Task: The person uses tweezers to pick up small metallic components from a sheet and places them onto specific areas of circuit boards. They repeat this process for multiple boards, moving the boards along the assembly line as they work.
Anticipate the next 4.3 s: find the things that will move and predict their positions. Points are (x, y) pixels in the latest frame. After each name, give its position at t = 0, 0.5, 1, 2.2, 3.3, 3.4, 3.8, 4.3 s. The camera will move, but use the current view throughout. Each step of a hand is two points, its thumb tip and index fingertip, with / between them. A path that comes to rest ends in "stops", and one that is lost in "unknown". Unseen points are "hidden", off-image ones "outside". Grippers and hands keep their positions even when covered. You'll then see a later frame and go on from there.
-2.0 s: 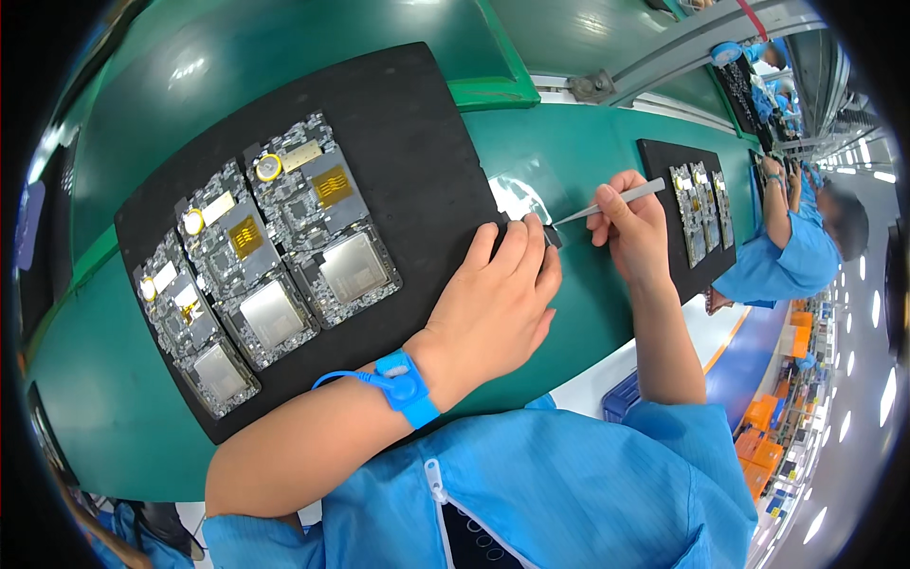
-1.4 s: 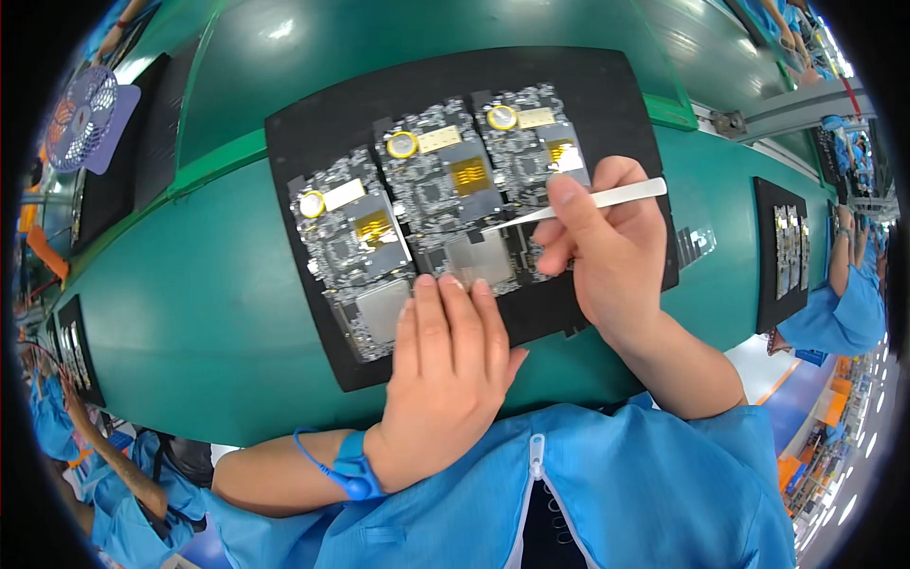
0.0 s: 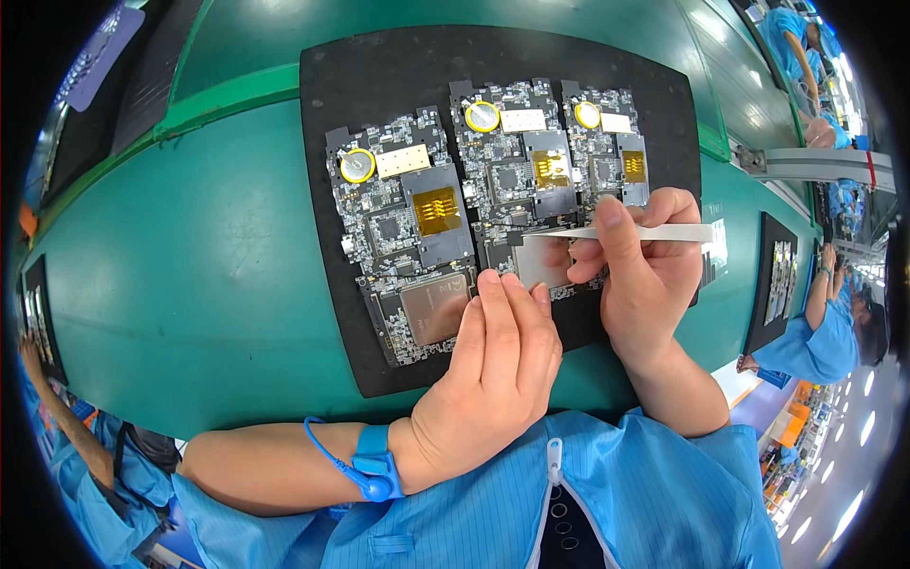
metal tweezers: (624, 233) (626, 237) (629, 239) (598, 294) (748, 271) (743, 265) (740, 261) (760, 266)
small black adhesive pad: (515, 239) (512, 234) (536, 223) stops
left hand: (533, 350)/(530, 297) (529, 351)/(533, 300) (530, 356)/(530, 297) (538, 345)/(523, 300) (654, 372)/(682, 313) (676, 350)/(705, 298) (684, 333)/(705, 281) (640, 382)/(677, 319)
right hand: (607, 207)/(642, 217) (604, 213)/(639, 220) (616, 215)/(648, 222) (549, 277)/(580, 306) (750, 253)/(752, 264) (744, 250)/(746, 260) (737, 247)/(741, 255) (769, 250)/(767, 265)

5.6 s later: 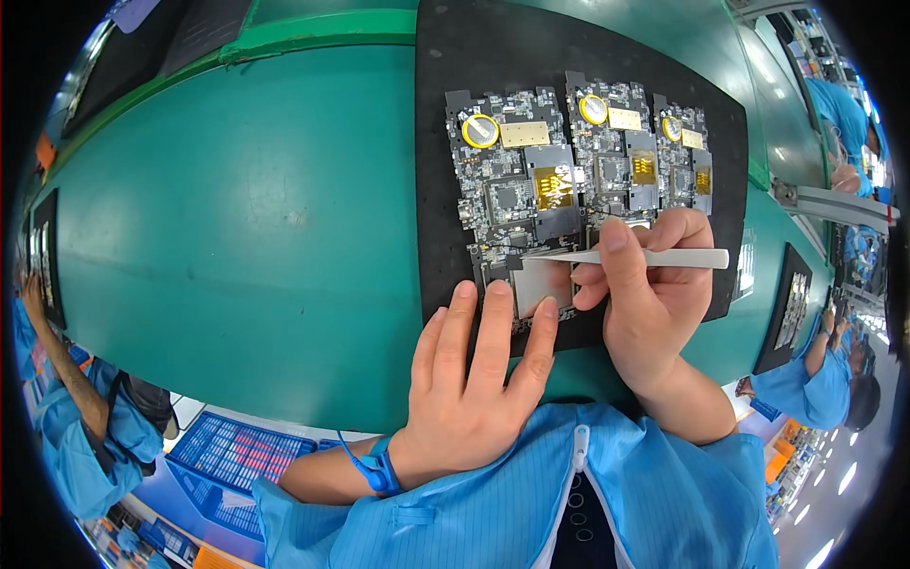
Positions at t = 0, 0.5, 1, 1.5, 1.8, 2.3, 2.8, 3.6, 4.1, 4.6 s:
metal tweezers: (630, 257) (630, 254) (627, 253) (626, 287) (608, 303) (735, 307) (755, 236) (802, 313) (773, 305) (768, 293)
black foam tray with three circuit boards: (597, 182) (597, 182) (597, 182) (597, 182) (597, 182) (597, 182) (590, 202) (749, 274) (790, 295) (804, 301)
clear sheet of black adhesive pads: (742, 277) (742, 277) (742, 277) (742, 277) (742, 277) (742, 277) (738, 284) (729, 297) (708, 271) (714, 270)
left hand: (532, 355)/(545, 312) (526, 355)/(542, 314) (528, 355)/(539, 312) (525, 366)/(537, 314) (527, 367)/(533, 318) (517, 373)/(531, 318) (385, 262)/(389, 240) (729, 349)/(751, 323) (656, 337)/(694, 295) (702, 331)/(730, 289)
right hand: (612, 234)/(648, 239) (613, 229)/(647, 236) (608, 224)/(643, 235) (586, 267)/(622, 289) (551, 285)/(589, 316) (749, 268)/(754, 263) (736, 238)/(725, 226) (791, 309)/(798, 310) (773, 306)/(783, 297) (786, 277)/(760, 286)

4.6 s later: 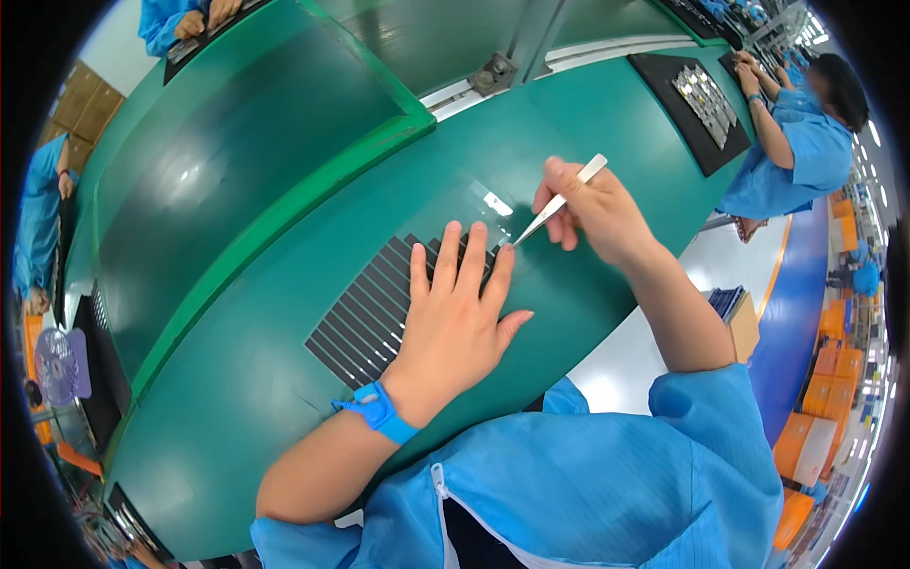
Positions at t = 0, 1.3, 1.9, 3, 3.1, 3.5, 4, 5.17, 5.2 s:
metal tweezers: (560, 199) (548, 200) (563, 173) (573, 139) (574, 140) (481, 125) (503, 114) (509, 101) (507, 101)
black foam tray with three circuit boards: hidden hidden (200, 21) (200, 21) (200, 21) (200, 21) (200, 21) (231, 105) (228, 108)
clear sheet of black adhesive pads: (405, 296) (403, 293) (403, 293) (403, 293) (403, 293) (401, 292) (396, 297) (408, 353) (408, 353)
small black adhesive pad: (499, 250) (498, 253) (510, 199) (525, 156) (524, 153) (424, 163) (449, 126) (455, 107) (453, 108)
left hand: (517, 315)/(505, 251) (510, 318)/(488, 270) (509, 303)/(492, 276) (513, 313)/(500, 270) (513, 313)/(501, 271) (513, 320)/(499, 272) (426, 359)/(417, 309) (210, 219)/(208, 209) (207, 224)/(206, 215)
right hand: (557, 161)/(550, 201) (519, 204)/(532, 209) (557, 159)/(564, 168) (576, 121)/(574, 136) (577, 123)/(575, 137) (497, 99)/(492, 119) (517, 89)/(500, 110) (526, 73)/(515, 94) (526, 72)/(514, 93)

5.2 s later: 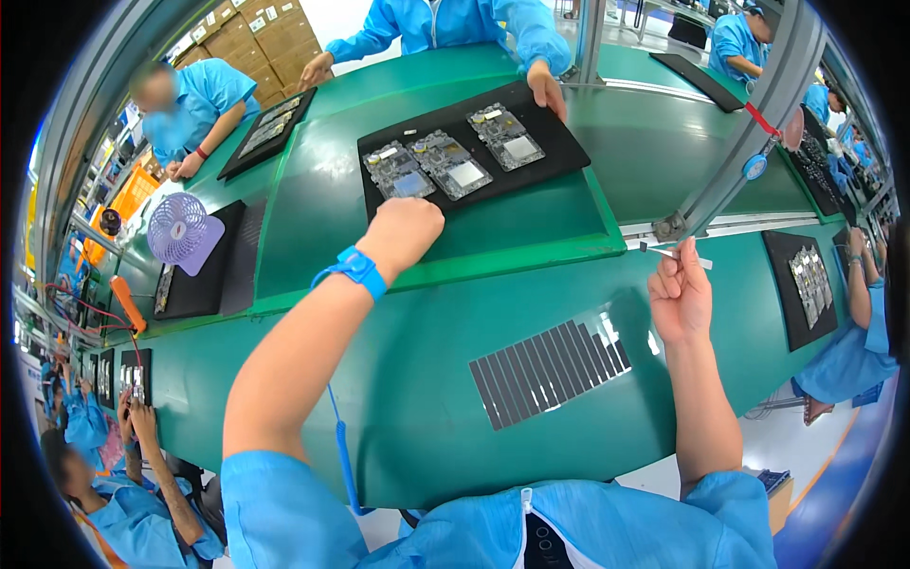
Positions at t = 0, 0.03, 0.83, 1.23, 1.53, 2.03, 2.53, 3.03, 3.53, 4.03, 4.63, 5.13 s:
metal tweezers: (678, 256) (677, 256) (553, 317) (548, 324) (549, 325) (550, 325) (555, 368) (550, 369) (573, 345) (672, 325) (681, 321) (672, 323)
black foam tray with three circuit boards: (472, 151) (470, 152) (444, 353) stops
small black adhesive pad: (643, 246) (641, 246) (498, 352) (495, 358) stops
left hand: (418, 227)/(419, 219) (414, 231)/(416, 222) (513, 420)/(515, 386) (511, 411)/(511, 382) (512, 407)/(514, 382) (511, 410)/(514, 384) (505, 408)/(508, 376) (508, 424)/(507, 385) (506, 409)/(507, 382) (580, 423)/(590, 383) (625, 412)/(630, 365) (627, 409)/(632, 362)
right hand: (695, 239)/(684, 252) (695, 239)/(684, 251) (538, 305)/(559, 306) (532, 311)/(554, 308) (532, 312)/(554, 308) (532, 314)/(554, 311) (527, 353)/(551, 351) (516, 369)/(543, 376) (552, 340)/(577, 329) (663, 312)/(675, 314) stops

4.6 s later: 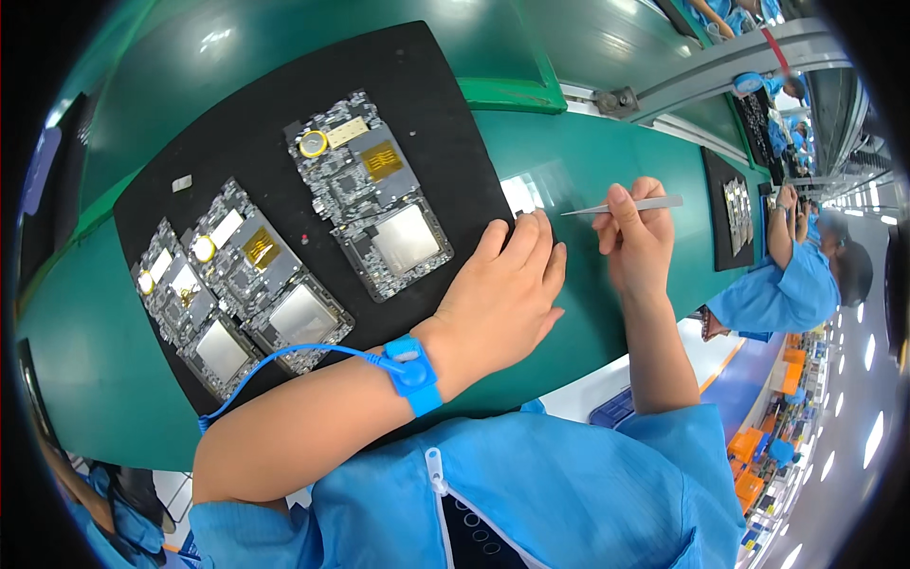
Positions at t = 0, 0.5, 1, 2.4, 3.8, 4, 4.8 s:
metal tweezers: (626, 206) (612, 206) (454, 188) (354, 268) (370, 295) (361, 326) (483, 215)
small black adhesive pad: hidden (553, 230) (355, 247) (274, 321) (264, 324) stops
left hand: (550, 309)/(558, 249) (553, 305)/(561, 246) (375, 384)/(339, 322) (329, 372)/(319, 332) (342, 382)/(318, 338) (338, 381)/(316, 344) (321, 387)/(301, 335)
right hand: (616, 187)/(627, 193) (606, 188)/(618, 192) (442, 156)/(467, 162) (321, 260)/(361, 239) (321, 295)/(365, 310) (316, 330)/(359, 340) (463, 192)/(501, 178)

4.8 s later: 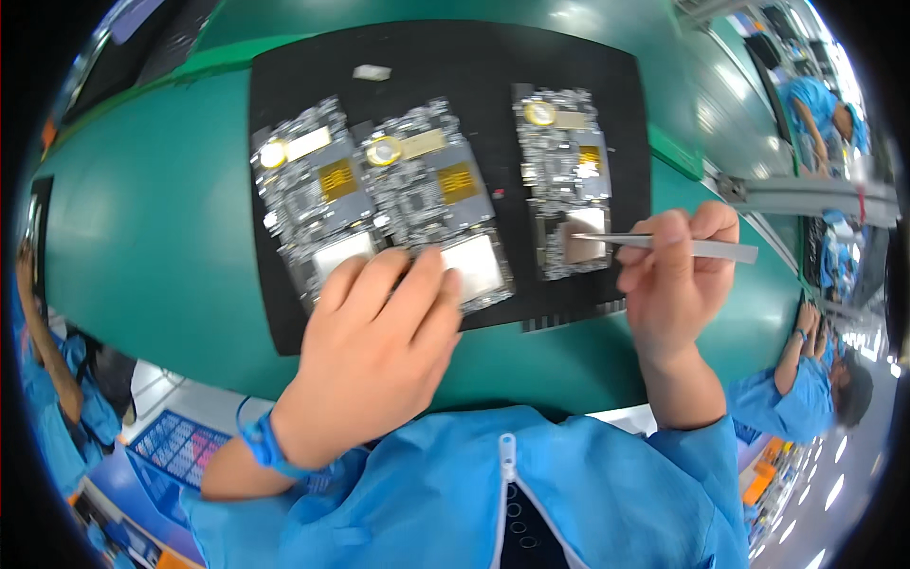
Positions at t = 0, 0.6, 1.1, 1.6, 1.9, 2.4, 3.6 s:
metal tweezers: (668, 245) (704, 280) (705, 279) (711, 255) (484, 225) (444, 238) (441, 244)
small black adhesive pad: hidden (658, 282) (659, 277) (644, 249) (366, 261) (332, 257) (347, 254)
left hand: (433, 341)/(450, 282) (630, 352)/(654, 294) (636, 354)/(662, 293) (582, 397)/(609, 338) (391, 349)/(367, 295) (403, 351)/(374, 304) (390, 357)/(368, 298)
right hand: (666, 221)/(688, 223) (700, 262)/(706, 271) (702, 264)/(710, 268) (722, 233)/(721, 252) (459, 207)/(499, 199) (405, 219)/(458, 215) (398, 236)/(446, 231)

